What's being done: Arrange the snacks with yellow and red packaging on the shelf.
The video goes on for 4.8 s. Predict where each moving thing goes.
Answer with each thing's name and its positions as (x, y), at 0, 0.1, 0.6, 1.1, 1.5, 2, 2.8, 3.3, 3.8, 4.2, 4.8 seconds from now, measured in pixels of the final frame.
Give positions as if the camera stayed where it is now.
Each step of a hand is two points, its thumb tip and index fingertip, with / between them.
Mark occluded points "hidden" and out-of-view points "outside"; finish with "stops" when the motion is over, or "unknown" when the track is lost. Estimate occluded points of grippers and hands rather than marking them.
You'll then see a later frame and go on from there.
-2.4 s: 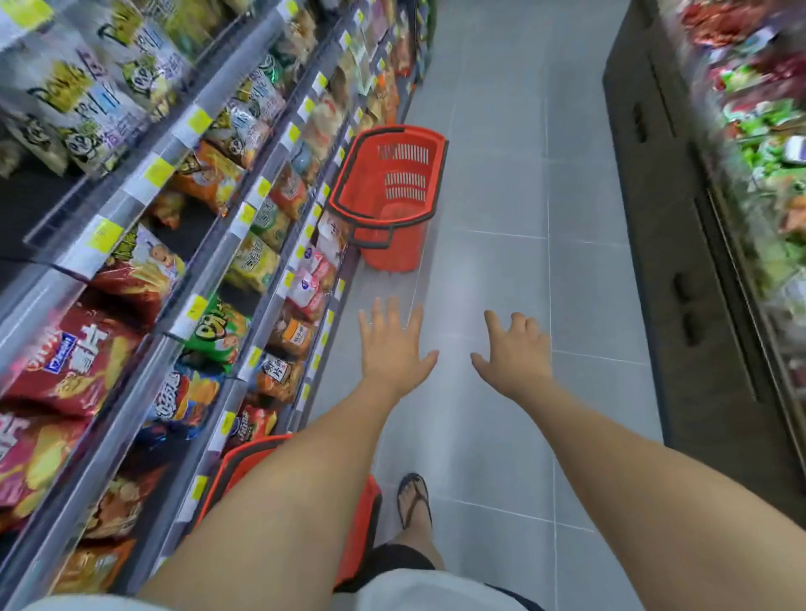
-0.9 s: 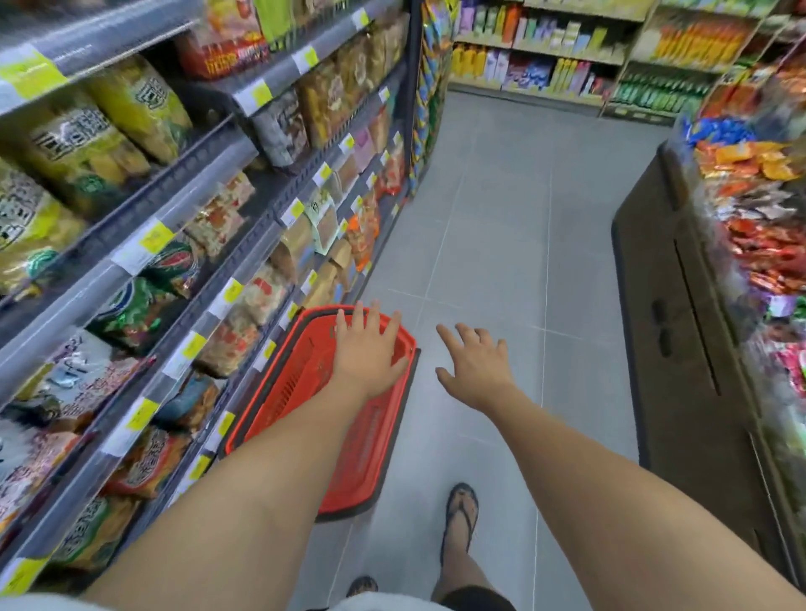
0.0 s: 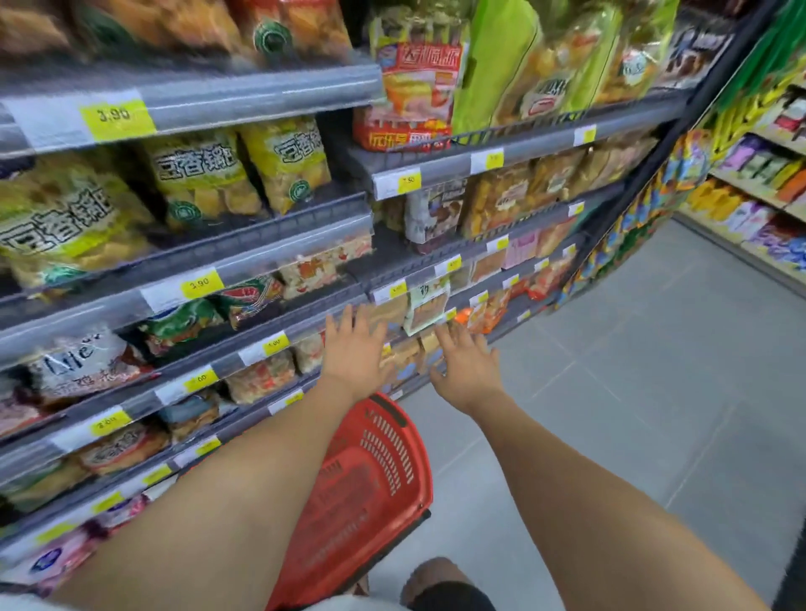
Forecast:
yellow rice cracker bag: (201, 174) (201, 174) (201, 174) (214, 185) (213, 187) (209, 178) (138, 181) stops
left hand: (396, 355)/(384, 312) (386, 341)/(372, 297) (299, 223)/(275, 189) (245, 201)/(182, 160) (244, 197)/(183, 169) (229, 189)/(184, 153) outside outside outside outside outside
right hand: (432, 364)/(439, 321) (418, 343)/(425, 303) (317, 205)/(314, 160) (271, 178)/(294, 141) (276, 172)/(302, 142) (274, 175)/(291, 135) (16, 236)/(76, 219) (14, 226)/(91, 188) (13, 232)/(96, 183) (17, 232)/(98, 182) (21, 232)/(92, 177)

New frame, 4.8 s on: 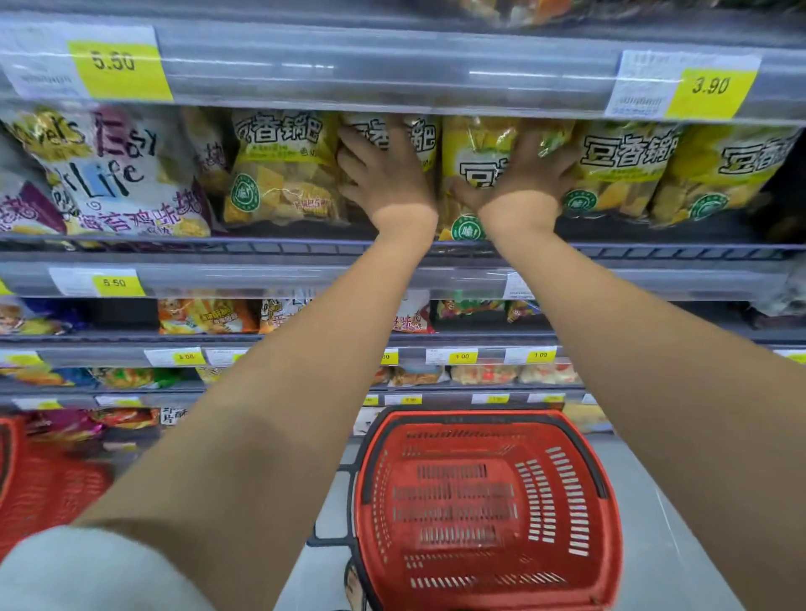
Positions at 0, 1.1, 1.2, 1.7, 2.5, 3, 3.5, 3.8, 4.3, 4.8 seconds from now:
left hand: (395, 166)/(379, 120) (362, 205)/(306, 114) (369, 195)/(305, 115) (464, 261)/(429, 185) outside outside outside outside outside outside
right hand: (449, 179)/(525, 137) (450, 177)/(526, 132) (448, 177)/(528, 130) (462, 246)/(534, 157) outside outside outside outside outside outside

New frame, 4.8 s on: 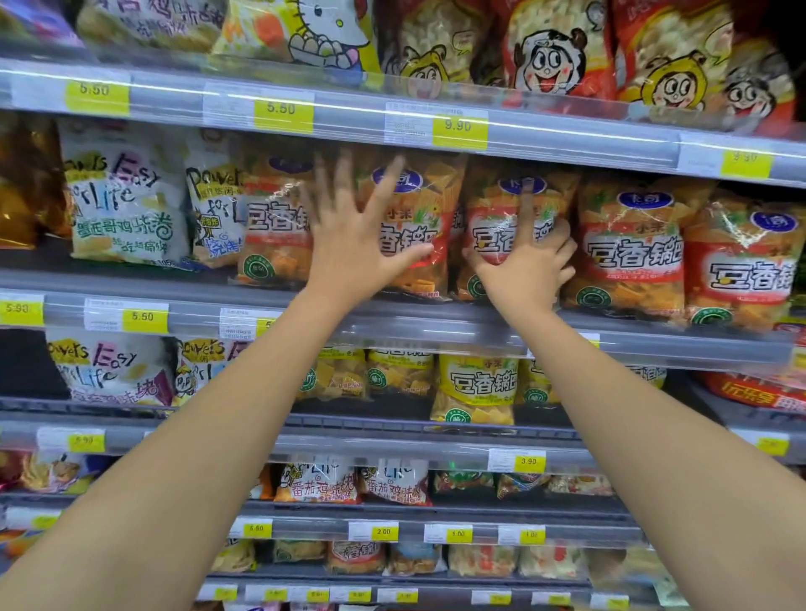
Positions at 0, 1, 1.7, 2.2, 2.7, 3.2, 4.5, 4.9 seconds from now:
red and orange rice cracker bag: (277, 219) (303, 228) (293, 226) stops
red and orange rice cracker bag: (405, 227) (406, 226) (411, 230) (408, 229) (407, 227) (413, 224) (435, 232) (435, 232)
red and orange rice cracker bag: (516, 233) (519, 235) (518, 238) (518, 240) (528, 239) (524, 236) (549, 249) (549, 249)
red and orange rice cracker bag: (746, 265) (746, 265) (746, 265) (746, 265) (746, 265) (746, 265) (715, 258) (719, 260)
left hand: (434, 241)/(392, 157) (327, 211)/(256, 197) (439, 255)/(410, 168) (406, 248)/(380, 173) (417, 248)/(384, 180) (433, 247)/(394, 174) (672, 272)/(654, 214) (685, 273)/(665, 214)
right hand: (466, 244)/(529, 189) (470, 246)/(532, 189) (471, 247)/(534, 191) (475, 246)/(537, 190) (484, 243)/(542, 187) (478, 251)/(541, 187) (725, 264)/(795, 223) (750, 263)/(805, 231)

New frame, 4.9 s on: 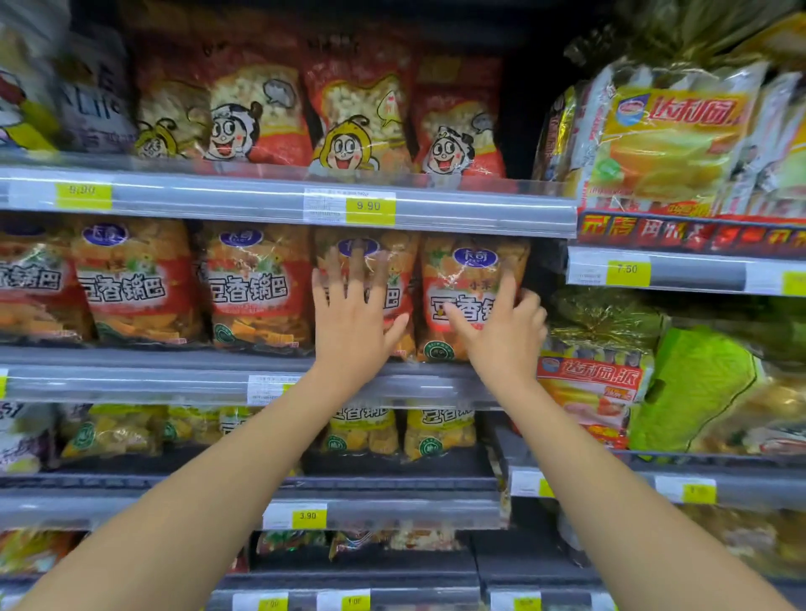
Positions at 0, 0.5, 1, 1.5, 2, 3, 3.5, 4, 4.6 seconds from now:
red and orange rice cracker bag: (471, 297) (467, 328) stops
red cartoon snack bag: (458, 126) (458, 126) (450, 126) (453, 126) (452, 123) (422, 119) stops
red cartoon snack bag: (359, 111) (359, 111) (359, 105) (359, 91) (363, 101) (326, 101) stops
red cartoon snack bag: (256, 107) (256, 107) (256, 107) (256, 107) (256, 107) (202, 102) stops
left hand: (401, 312)/(375, 257) (410, 191)/(388, 125) (425, 136)/(365, 47) (396, 98)/(379, 50) (421, 112)/(385, 64) (254, 132)/(200, 64) (245, 128)/(211, 65) (253, 152)/(234, 68) (256, 156)/(228, 80)
right hand: (453, 300)/(510, 268) (442, 177)/(465, 120) (422, 140)/(473, 89) (440, 129)/(464, 105) (422, 129)/(464, 118) (291, 133)/(353, 89) (295, 129)/(358, 91) (285, 141)/(335, 74) (281, 137)/(338, 75)

